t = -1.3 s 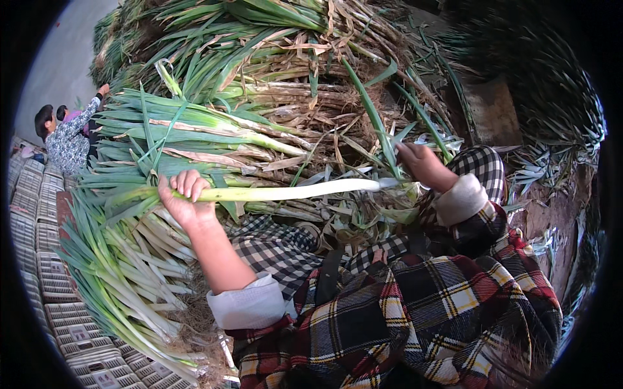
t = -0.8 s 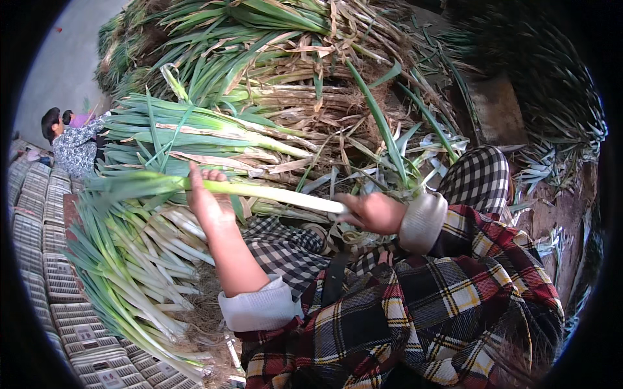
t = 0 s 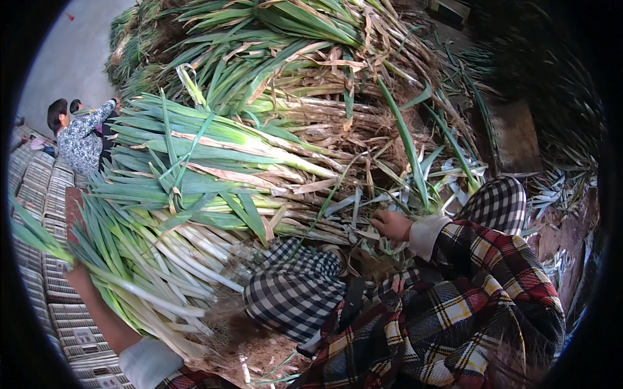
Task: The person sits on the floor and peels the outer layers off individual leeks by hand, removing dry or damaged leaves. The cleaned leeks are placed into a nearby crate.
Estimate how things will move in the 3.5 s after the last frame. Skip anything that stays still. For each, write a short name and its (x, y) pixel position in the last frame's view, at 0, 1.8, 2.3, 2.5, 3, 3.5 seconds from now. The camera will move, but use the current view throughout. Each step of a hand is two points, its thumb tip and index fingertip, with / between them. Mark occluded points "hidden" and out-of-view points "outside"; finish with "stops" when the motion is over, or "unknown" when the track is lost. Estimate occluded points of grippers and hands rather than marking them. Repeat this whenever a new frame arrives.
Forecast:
thick leek with fanned leaves: (277, 155) (432, 139) (316, 148) (287, 155) (235, 185) (228, 140)
left hand: (72, 252)/(66, 258) (446, 167)/(443, 132) (295, 155)/(322, 135) (235, 169)/(262, 142) (213, 174)/(223, 165) (361, 200)/(355, 188)
right hand: (372, 222)/(375, 221) (477, 244)/(485, 199) (347, 132)/(340, 127) (390, 136)/(382, 136) (375, 260)/(367, 240) (376, 234)/(379, 203)

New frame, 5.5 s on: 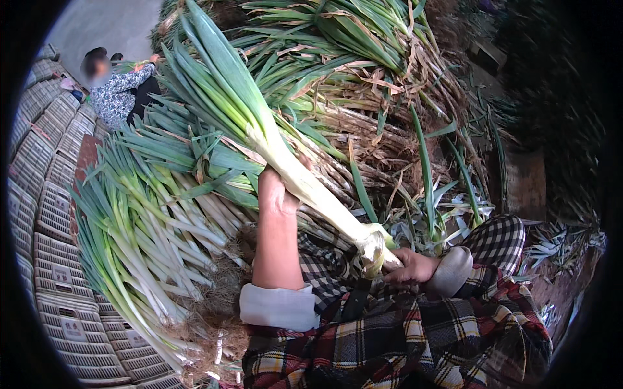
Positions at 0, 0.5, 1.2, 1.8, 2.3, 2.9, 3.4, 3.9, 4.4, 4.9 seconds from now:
thick leek with fanned leaves: (282, 163) (274, 138) (261, 175) (243, 145) (279, 151) (312, 118) (335, 124) (299, 158) (286, 170) (289, 170)
left hand: (279, 149)/(289, 150) (340, 186)/(343, 168) (250, 143)/(250, 154) (239, 130)/(262, 142) (237, 141)/(265, 127) (244, 174)/(270, 185) (327, 232)/(314, 218) (330, 171)/(339, 165) (332, 191)/(338, 179) (337, 192)/(339, 176)
right hand: (386, 280)/(374, 269) (381, 249)/(385, 224) (390, 231)/(390, 245) (420, 254)/(432, 215) (384, 265)/(390, 247) (389, 215)/(386, 219) (432, 239)/(418, 234) (387, 241)/(389, 203) (375, 228)/(371, 211) (376, 223)/(375, 215)

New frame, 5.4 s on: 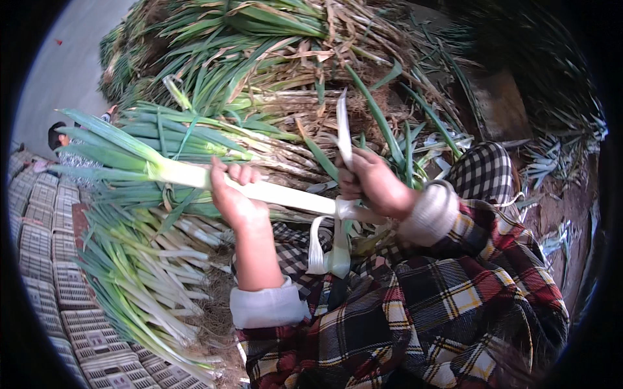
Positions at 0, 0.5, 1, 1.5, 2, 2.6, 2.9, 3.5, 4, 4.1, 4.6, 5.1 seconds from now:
thick leek with fanned leaves: (204, 177) (186, 193) (177, 203) (410, 167) (419, 181) (388, 149) (323, 112) (198, 138) (200, 151) (206, 147) (201, 169) (203, 176)
left hand: (212, 158)/(223, 172) (159, 176)/(169, 185) (166, 177)/(171, 194) (490, 179)/(483, 190) (498, 173)/(493, 181) (427, 61)/(426, 81) (338, 64)/(344, 94) (206, 114)/(213, 135) (204, 125)/(221, 130) (207, 121)/(223, 126) (209, 133)/(227, 141) (177, 150)/(192, 158)
right hand: (350, 157)/(342, 165) (461, 202)/(459, 190) (341, 231)/(330, 207) (474, 182)/(459, 180) (473, 217)/(463, 182) (454, 160)/(453, 163) (477, 120)/(462, 128) (361, 183)/(363, 140) (353, 210)/(340, 195) (357, 209)/(346, 194) (358, 229)/(352, 210) (378, 176)/(366, 186)

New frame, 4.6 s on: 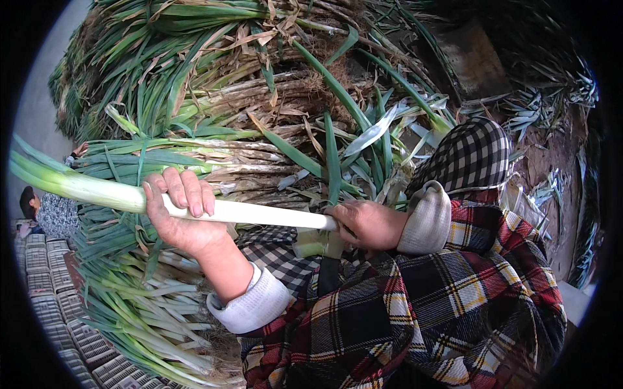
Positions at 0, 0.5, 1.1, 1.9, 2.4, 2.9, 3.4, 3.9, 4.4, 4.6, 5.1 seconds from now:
thick leek with fanned leaves: (161, 202) (161, 217) (202, 179) (107, 327) (153, 340) (153, 340) (153, 340) (153, 340) hidden hidden hidden
leek with curved stalk: hidden hidden hidden hidden hidden (218, 141) (208, 153) (218, 164) (272, 167) (394, 165) (347, 86)
left hand: (143, 187)/(164, 190) (121, 211)/(139, 216) (176, 154)/(182, 164) (80, 310)/(81, 317) (216, 294)/(280, 272) unknown
right hand: (340, 231)/(329, 211) (351, 167)/(340, 178) (408, 248)/(399, 237) (402, 238)/(401, 218) (349, 234)/(339, 229) (289, 160)/(280, 152) (279, 157)/(274, 149) (323, 157)/(321, 158) (447, 174)/(444, 157) (514, 204)/(509, 175) (451, 206)/(459, 154)

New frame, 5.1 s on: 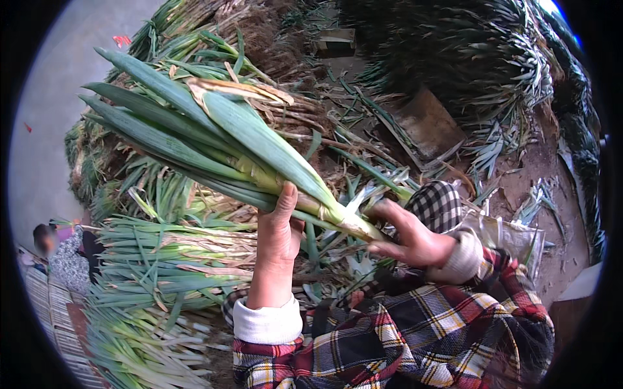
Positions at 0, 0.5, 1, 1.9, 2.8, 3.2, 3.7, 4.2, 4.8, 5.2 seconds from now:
leek with curved stalk: (287, 192) (211, 233) (181, 271) (170, 192) (185, 246) (178, 217) (223, 240) (182, 252) (185, 253) (192, 241)
left hand: (288, 188)/(286, 170) (192, 232)/(204, 224) (137, 285)/(147, 260) (319, 280)/(321, 267) (189, 253)/(213, 263) (238, 234)/(250, 244) (211, 256)/(221, 232) (177, 235)/(187, 252) (176, 243)/(177, 235) (189, 231)/(201, 243)
right hand: (372, 252)/(369, 216) (256, 249)/(253, 239) (348, 252)/(349, 235) (272, 273)/(278, 260) (296, 305)/(297, 306) (280, 285)/(294, 290) (295, 308)/(293, 293) (250, 234)/(248, 251) (396, 262)/(400, 249) (283, 281)/(275, 252)

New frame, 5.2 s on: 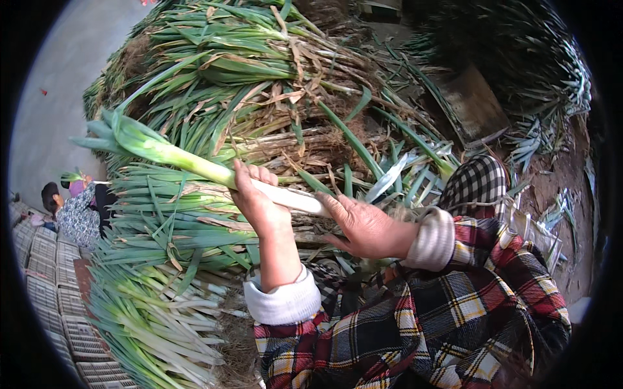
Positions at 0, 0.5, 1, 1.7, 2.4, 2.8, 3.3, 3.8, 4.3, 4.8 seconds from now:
leek with curved stalk: (229, 178) (222, 220) (228, 222) (238, 224) (150, 252) (125, 267) (134, 333) hidden hidden hidden
leek with long dry tan leaf: (238, 233) (238, 233) (238, 233) (238, 233) (238, 233) (238, 233) (238, 233) (250, 232) (231, 202) (376, 167)
left hand: (233, 162)/(244, 178) (210, 202)/(220, 223) (213, 220)/(221, 225) (234, 216)/(244, 232) (115, 218)/(131, 225) (107, 223)/(115, 223) (115, 323)/(103, 321) (245, 246)/(241, 242) (324, 215)/(326, 206) (379, 182)/(390, 143)
right hand: (332, 236)/(329, 201) (327, 249)/(321, 273) (340, 261)/(330, 264) (349, 244)/(345, 246) (348, 272)/(337, 268) (340, 292)/(345, 309) (369, 239)/(361, 222) (325, 245)/(324, 231) (433, 216)/(423, 201) (426, 225)/(429, 161)

